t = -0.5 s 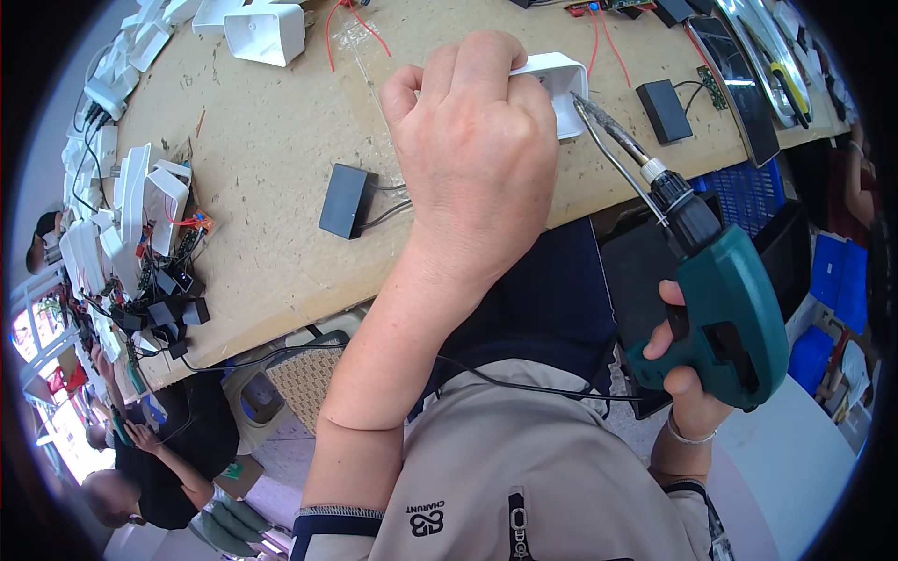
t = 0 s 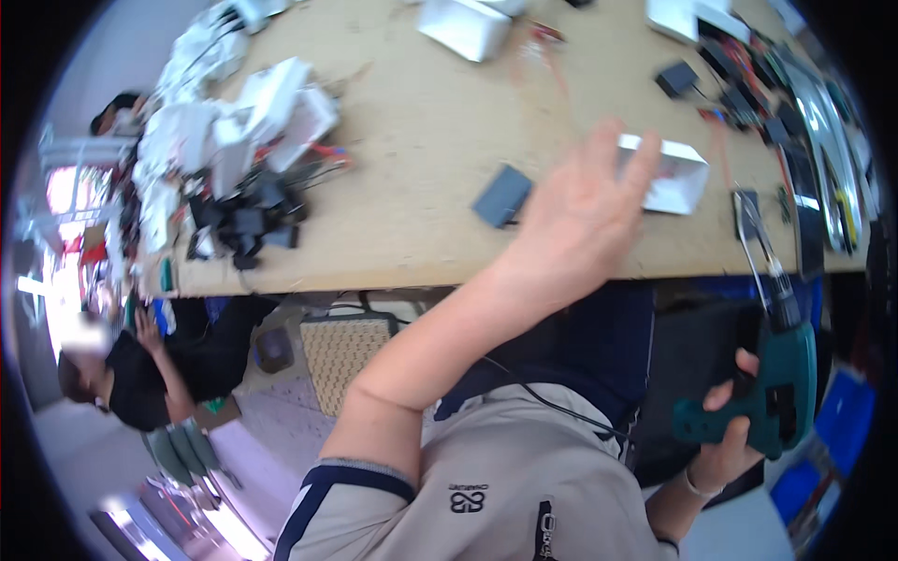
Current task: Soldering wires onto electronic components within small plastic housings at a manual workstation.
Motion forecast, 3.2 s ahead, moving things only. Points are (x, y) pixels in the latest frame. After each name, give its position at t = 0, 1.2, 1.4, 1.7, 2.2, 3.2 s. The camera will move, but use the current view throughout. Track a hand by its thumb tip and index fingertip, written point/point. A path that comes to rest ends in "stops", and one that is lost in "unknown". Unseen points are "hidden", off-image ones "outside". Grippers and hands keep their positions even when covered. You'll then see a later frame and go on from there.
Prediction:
green soldering gun: (780, 379) (780, 364) (783, 364) (785, 357) (784, 368) (787, 319)
white plastic housing with wired battery: (657, 175) (260, 105) (260, 105) (260, 105) (260, 105) hidden
empty white plastic housing: (462, 27) (469, 34) (470, 46) (624, 151) (621, 170) (621, 170)
circuit board with red wires and black battery: (547, 32) (547, 32) (547, 32) (547, 32) (547, 32) (330, 21)
left hand: (630, 221)/(650, 135) (451, 11)/outside (448, 27)/(461, 16) (592, 130)/(602, 110) (489, 34)/(529, 26) outside
right hand: (740, 425)/(766, 356) (744, 407)/(773, 338) (749, 402)/(775, 339) (751, 397)/(779, 333) (752, 412)/(782, 346) (777, 376)/(767, 285)

